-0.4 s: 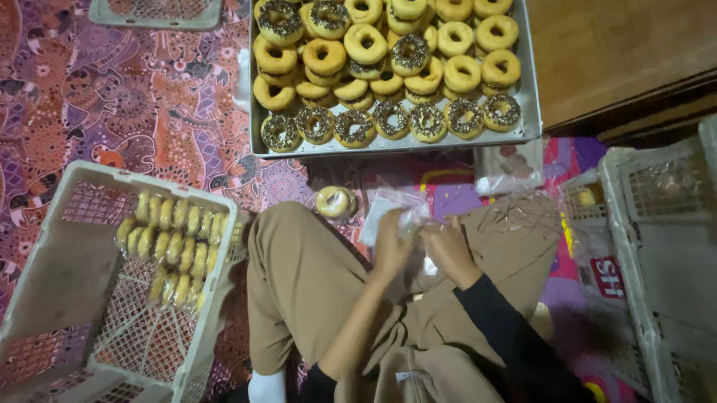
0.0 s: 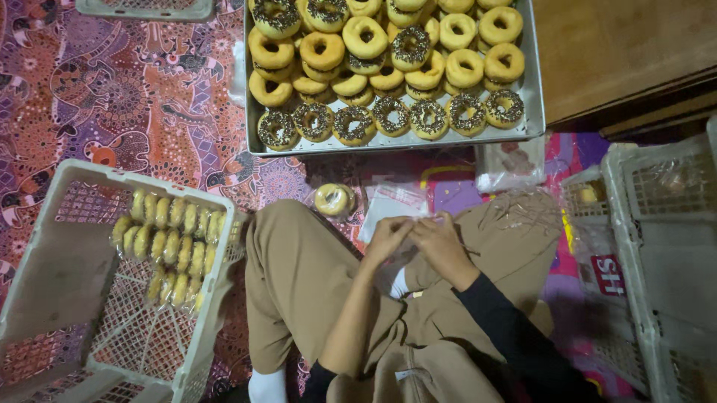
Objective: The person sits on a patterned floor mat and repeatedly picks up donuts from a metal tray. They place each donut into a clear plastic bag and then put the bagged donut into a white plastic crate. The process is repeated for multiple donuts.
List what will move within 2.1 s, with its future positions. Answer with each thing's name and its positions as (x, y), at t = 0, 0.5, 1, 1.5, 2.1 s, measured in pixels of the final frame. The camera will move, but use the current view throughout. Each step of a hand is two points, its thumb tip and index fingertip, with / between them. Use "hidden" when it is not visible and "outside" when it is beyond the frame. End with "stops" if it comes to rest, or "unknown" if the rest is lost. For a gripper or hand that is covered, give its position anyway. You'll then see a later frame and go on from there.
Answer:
clear plastic bag: (410, 237) (372, 204) (303, 217) (348, 220) (432, 282)
chocolate sprinkle donut: (410, 49) (410, 49) (411, 53) (344, 217) (431, 286)
left hand: (413, 223)/(416, 223) (326, 178)/(337, 179) (267, 208)/(283, 193) (317, 219)/(325, 186) (410, 265)/(403, 252)
right hand: (423, 242)/(406, 232) (375, 216)/(372, 193) (400, 74)/(427, 56) (363, 240)/(366, 205) (453, 253)/(446, 231)

